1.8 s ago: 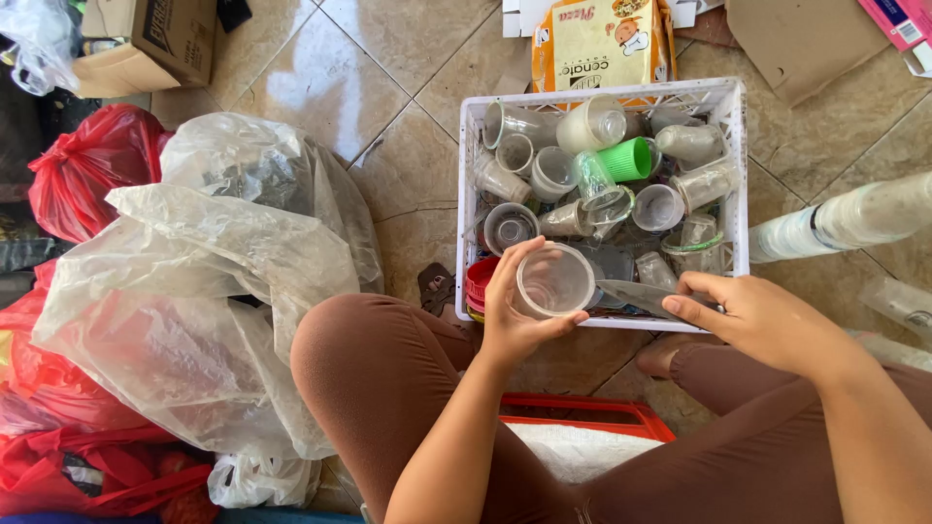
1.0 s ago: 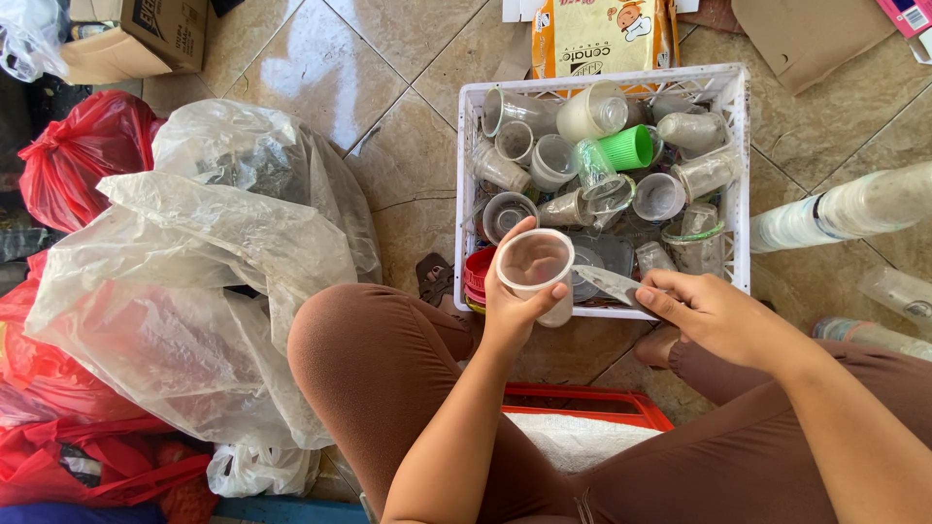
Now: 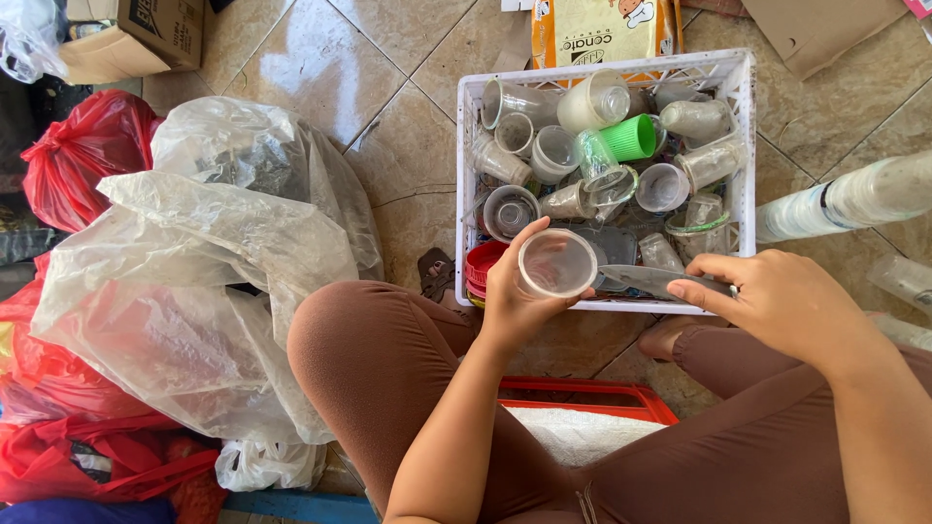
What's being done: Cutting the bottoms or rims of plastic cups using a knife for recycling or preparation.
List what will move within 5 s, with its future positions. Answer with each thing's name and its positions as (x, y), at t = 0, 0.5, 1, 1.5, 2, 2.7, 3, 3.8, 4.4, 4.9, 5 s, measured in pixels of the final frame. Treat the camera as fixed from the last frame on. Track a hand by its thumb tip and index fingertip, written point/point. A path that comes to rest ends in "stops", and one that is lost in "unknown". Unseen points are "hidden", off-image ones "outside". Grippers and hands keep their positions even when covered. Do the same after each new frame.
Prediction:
steel knife: (667, 284) (655, 283) (649, 289) (640, 261) (622, 272) (623, 272) (619, 275) (608, 271) (624, 283) (638, 257) (666, 242)
clear plastic cup: (556, 265) (552, 270) (557, 272) (572, 285) (579, 291) (583, 295) (584, 294) (585, 294) (584, 292) (573, 282) (573, 280)
translucent plastic cup: (556, 271) (556, 287) (560, 289) (573, 304) (578, 310) (581, 316) (583, 314) (588, 314) (582, 317) (567, 305) (568, 303)
left hand: (589, 298)/(549, 220) (576, 290)/(551, 225) (575, 288)/(556, 225) (578, 282)/(576, 238) (582, 287)/(594, 244) (592, 298)/(595, 251) (593, 297)/(596, 250) (582, 290)/(597, 245) (599, 306)/(593, 254) (589, 292)/(576, 240) (594, 298)/(578, 241)
right hand: (681, 293)/(701, 289) (669, 289)/(677, 300) (664, 303)/(663, 315) (663, 284)/(650, 260) (654, 291)/(627, 265) (656, 287)/(626, 261) (664, 291)/(629, 261) (648, 277)/(618, 252) (673, 292)/(628, 259) (665, 281)/(638, 251) (667, 279)/(663, 234)

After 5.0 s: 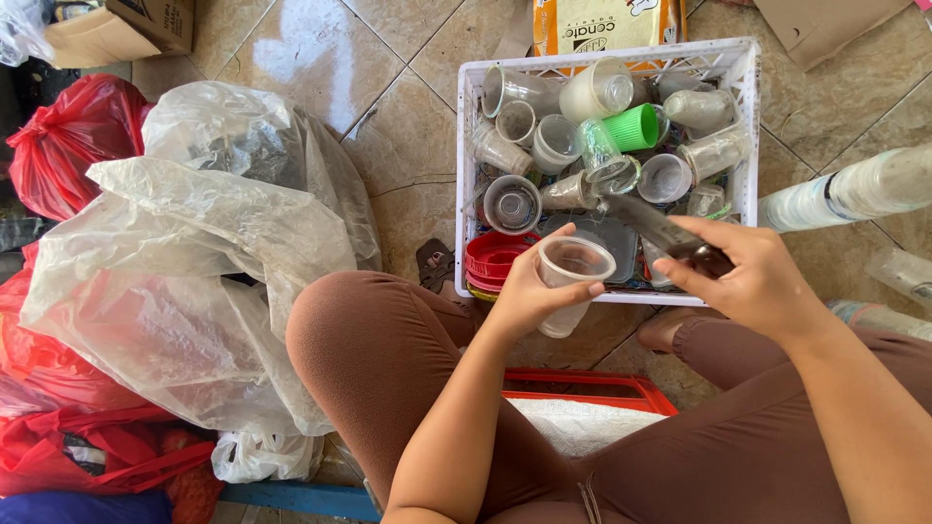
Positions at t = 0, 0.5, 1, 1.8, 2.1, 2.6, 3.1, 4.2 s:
steel knife: (667, 236) (674, 260) (672, 257) (672, 253) (676, 268) (670, 263) (665, 269) (634, 267)
clear plastic cup: (572, 274) (593, 291) (602, 306) (601, 313) (605, 326) (612, 328) (608, 324) (601, 322)
translucent plastic cup: (566, 297) (587, 315) (594, 325) (593, 331) (598, 345) (603, 346) (601, 342) (593, 337)
left hand: (594, 292)/(577, 235) (620, 313)/(600, 248) (615, 311)/(626, 276) (601, 303)/(636, 284) (595, 313)/(641, 307) (621, 326)/(643, 314) (619, 315)/(646, 307) (617, 319)/(629, 311)
right hand: (667, 274)/(663, 228) (643, 306)/(634, 285) (644, 306)/(633, 290) (654, 313)/(639, 271) (656, 328)/(676, 291) (659, 319)/(658, 280) (658, 311)/(685, 269) (628, 304)/(637, 252)

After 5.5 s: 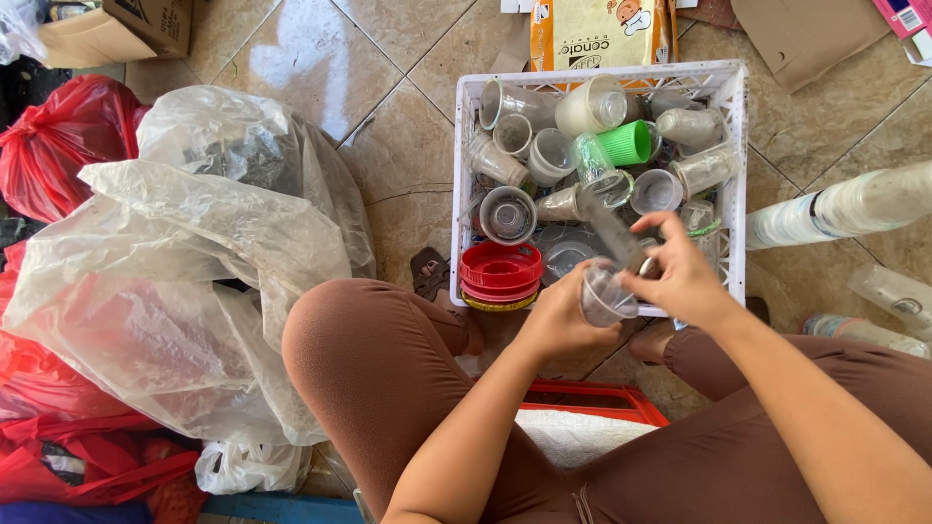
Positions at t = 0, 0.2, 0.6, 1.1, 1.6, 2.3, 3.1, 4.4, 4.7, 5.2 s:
steel knife: (622, 243) (742, 185) (717, 213) (661, 247) (741, 248) (735, 244) (730, 243) (699, 254) stops
clear plastic cup: (610, 291) (672, 245) (653, 264) (618, 301) (641, 293) (640, 287) (631, 277) (626, 270) stops
translucent plastic cup: (601, 301) (595, 322) (587, 244) (620, 241) stops
left hand: (624, 334)/(612, 264) (599, 356)/(582, 280) (597, 292)/(560, 239) (621, 303)/(624, 256) (636, 337)/(632, 254) (642, 324)/(635, 250) (643, 311)/(616, 239) (636, 301)/(606, 234) stops
right hand: (618, 279)/(636, 216) (717, 230)/(756, 166) (696, 254)/(727, 179) (657, 307)/(664, 199) (690, 296)/(706, 224) (684, 283)/(706, 227) (695, 274)/(714, 223) (682, 285)/(682, 231) (671, 288)/(684, 229) (671, 286)/(684, 228)

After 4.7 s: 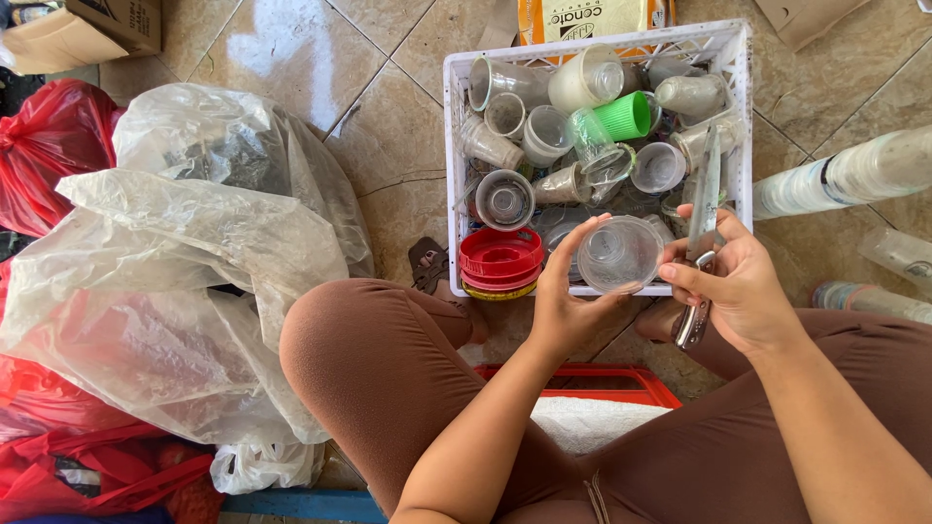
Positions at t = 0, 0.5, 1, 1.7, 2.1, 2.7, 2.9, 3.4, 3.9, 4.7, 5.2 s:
steel knife: (702, 236) (702, 232) (667, 256) (651, 267) (661, 261) (665, 259) (672, 255) (668, 259) (653, 266) (643, 270) (659, 261)
clear plastic cup: (620, 256) (619, 254) (610, 272) (597, 271) (605, 271) (609, 274) (616, 277) (617, 276) (603, 271) (592, 266) (608, 269)
left hand: (636, 290)/(599, 221) (633, 291)/(592, 221) (640, 308)/(607, 229) (622, 297)/(591, 224) (630, 302)/(598, 224) (636, 306)/(605, 228) (640, 310)/(612, 230) (639, 304)/(610, 231) (626, 291)/(594, 222) (617, 281)/(581, 218) (639, 295)/(597, 225)
right hand: (671, 274)/(683, 209) (670, 272)/(683, 208) (680, 243)/(660, 266) (662, 256)/(643, 303) (681, 248)/(654, 292) (685, 244)/(648, 290) (696, 240)/(660, 288) (685, 240)/(651, 289) (668, 249)/(653, 298) (653, 248)/(653, 307) (671, 240)/(661, 306)

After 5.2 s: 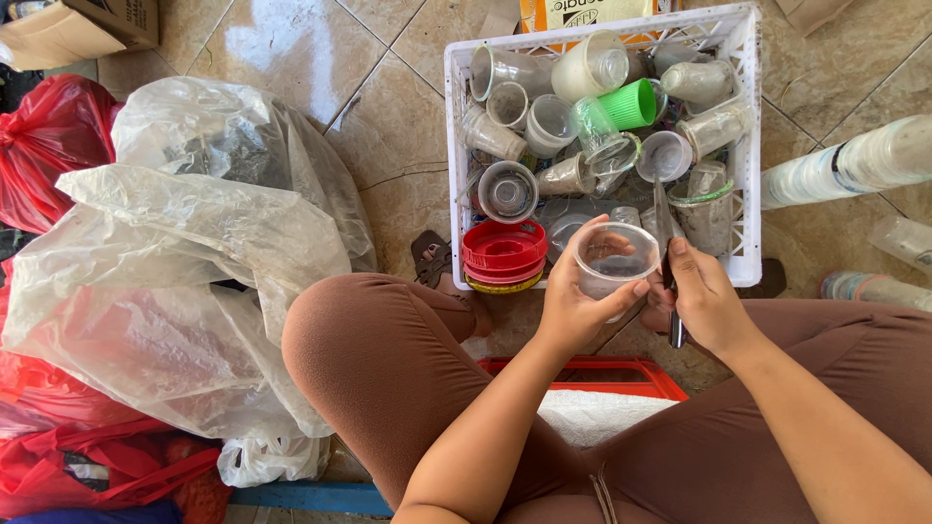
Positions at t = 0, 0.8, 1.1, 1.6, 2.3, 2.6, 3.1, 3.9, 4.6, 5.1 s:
steel knife: (667, 255) (669, 251) (661, 255) (646, 262) (642, 263) (650, 259) (665, 247) (649, 258) (632, 266) (641, 259)
clear plastic cup: (615, 263) (617, 267) (612, 262) (592, 256) (591, 260) (603, 263) (615, 266) (600, 263) (576, 254) (584, 256)
left hand: (646, 289)/(603, 218) (645, 285)/(604, 221) (643, 279)/(598, 215) (623, 264)/(575, 209) (579, 246)/(577, 208) (605, 260)/(588, 214) (641, 281)/(601, 221) (625, 266)/(572, 216) (599, 250)/(545, 214) (613, 261)/(549, 221)
right hand: (679, 233)/(669, 300) (681, 232)/(665, 299) (674, 233)/(662, 300) (652, 247)/(653, 313) (650, 249)/(650, 314) (660, 244)/(657, 315) (673, 234)/(665, 304) (658, 239)/(656, 310) (640, 252)/(640, 312) (651, 247)/(643, 305)

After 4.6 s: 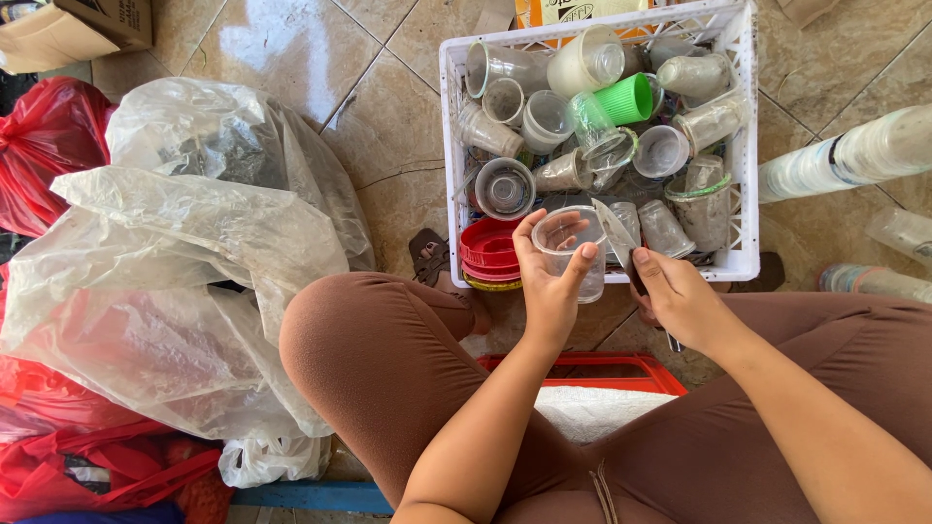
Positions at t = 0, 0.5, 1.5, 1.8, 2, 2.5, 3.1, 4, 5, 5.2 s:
steel knife: (629, 262) (638, 255) (649, 252) (649, 252) (643, 252) (637, 260) (636, 260) (629, 260) (642, 253) (646, 250)
clear plastic cup: (572, 252) (580, 254) (597, 247) (594, 246) (591, 245) (582, 249) (583, 250) (570, 247) (591, 250) (595, 251)
left hand: (595, 247)/(541, 212) (609, 258)/(545, 218) (639, 282)/(561, 217) (635, 278)/(558, 216) (631, 274)/(554, 215) (625, 274)/(545, 223) (624, 273)/(545, 222) (610, 259)/(531, 222) (608, 254)/(566, 201) (618, 260)/(571, 202)
right hand: (636, 249)/(638, 309) (648, 243)/(641, 302) (657, 232)/(642, 297) (656, 234)/(649, 299) (653, 235)/(648, 295) (648, 240)/(647, 304) (647, 243)/(648, 309) (641, 243)/(645, 309) (651, 240)/(646, 299) (657, 237)/(650, 296)

